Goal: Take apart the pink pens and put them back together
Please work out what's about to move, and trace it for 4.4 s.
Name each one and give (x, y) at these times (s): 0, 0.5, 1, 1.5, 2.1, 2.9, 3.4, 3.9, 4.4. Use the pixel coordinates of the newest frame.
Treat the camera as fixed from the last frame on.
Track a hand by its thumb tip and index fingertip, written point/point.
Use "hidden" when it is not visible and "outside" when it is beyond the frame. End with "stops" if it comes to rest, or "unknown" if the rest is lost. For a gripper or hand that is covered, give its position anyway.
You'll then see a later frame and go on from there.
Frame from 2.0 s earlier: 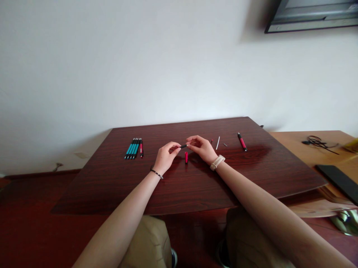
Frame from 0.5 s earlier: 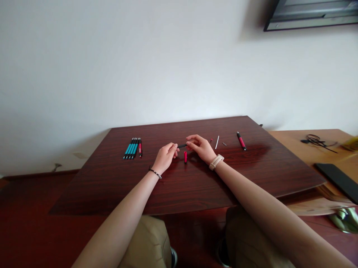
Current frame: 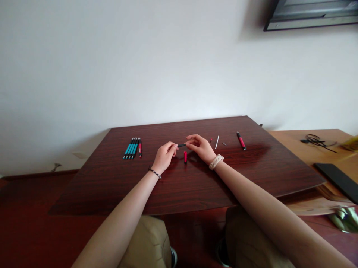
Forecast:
black pen grip with silver tip: (182, 145) (182, 145) (182, 146) (182, 145) (182, 144) (174, 139) (170, 142) (168, 146) (166, 148)
left hand: (177, 145)/(178, 151) (178, 146)/(177, 147) (178, 146)/(179, 150) (178, 146)/(178, 149) (178, 146)/(178, 148) (170, 142)/(170, 141) (166, 142)/(164, 143) stops
right hand: (186, 145)/(187, 139) (186, 145)/(188, 140) (187, 145)/(189, 140) (187, 145)/(189, 140) (187, 145)/(189, 140) (186, 145)/(187, 141) (213, 133)/(213, 130) (222, 142)/(225, 143) (227, 138)/(222, 137)

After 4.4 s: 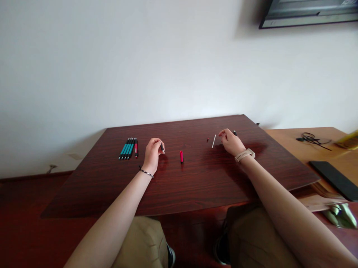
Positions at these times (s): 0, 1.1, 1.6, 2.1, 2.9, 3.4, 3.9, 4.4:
black pen grip with silver tip: (162, 148) (164, 149) (163, 146) (160, 145) (169, 154) (162, 148) (164, 149) (166, 149)
white ink refill: (214, 141) (217, 141) (214, 139) (203, 133) (186, 137) (177, 136) (182, 143) (184, 143)
left hand: (161, 143)/(161, 143) (163, 143)/(166, 145) (162, 142)/(164, 143) (167, 143)/(167, 145) (178, 150)/(177, 151) (170, 145)/(171, 146) (172, 147)/(173, 148) (173, 147)/(174, 149)
right hand: (223, 137)/(219, 136) (219, 145)/(222, 147) (214, 138)/(218, 144) (202, 131)/(204, 136) (186, 137)/(187, 140) (203, 132)/(202, 132) (199, 137)/(198, 137) (196, 138)/(196, 138)

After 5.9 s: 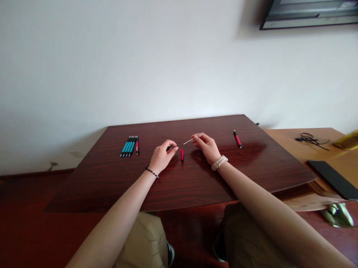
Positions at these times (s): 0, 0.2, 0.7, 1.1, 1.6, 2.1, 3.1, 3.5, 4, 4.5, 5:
black pen grip with silver tip: (170, 148) (169, 147) (174, 145) (175, 145) (176, 146) (176, 146) (183, 137) (193, 130) (193, 133) (197, 138) (194, 140)
white ink refill: (192, 139) (196, 138) (187, 145) (186, 145) (185, 146) (184, 147) (189, 143) (193, 140) (191, 143) (187, 144) (184, 145)
left hand: (177, 148)/(176, 147) (173, 148)/(174, 145) (176, 147)/(179, 143) (177, 148)/(177, 144) (177, 148)/(179, 146) (177, 149)/(179, 145) (176, 149)/(177, 140) (176, 148)/(177, 141) (177, 149)/(179, 144) (180, 150)/(181, 149) (179, 149)/(180, 151)
right hand: (195, 137)/(193, 138) (197, 135)/(195, 138) (188, 145)/(183, 146) (188, 146)/(182, 146) (188, 147)/(182, 147) (187, 148)/(186, 148) (188, 144)/(189, 144) (192, 140)/(194, 138) (190, 141)/(191, 138) (190, 142)/(191, 137) (188, 145)/(188, 139)

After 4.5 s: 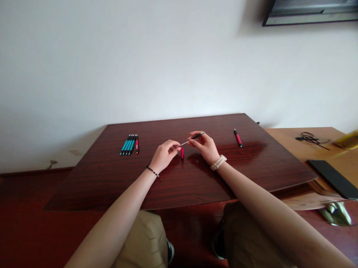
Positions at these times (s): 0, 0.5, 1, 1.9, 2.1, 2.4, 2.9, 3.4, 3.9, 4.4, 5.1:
black pen grip with silver tip: (197, 136) (194, 139) (193, 137) (193, 138) (193, 138) (193, 137) (192, 137) (196, 133) (197, 131) (190, 132) (183, 140)
right hand: (190, 141)/(191, 135) (188, 143)/(188, 138) (191, 139)/(189, 138) (192, 138)/(189, 138) (190, 140)/(188, 138) (188, 144)/(187, 138) (187, 144)/(186, 140) (190, 140)/(190, 136) (191, 138)/(191, 132) (185, 142)/(182, 133) (182, 148)/(177, 141)

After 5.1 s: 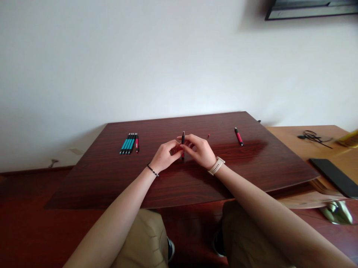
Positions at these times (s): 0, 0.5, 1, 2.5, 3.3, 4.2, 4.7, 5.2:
right hand: (182, 146)/(177, 139) (182, 147)/(178, 141) (181, 148)/(179, 145) (181, 147)/(182, 146) stops

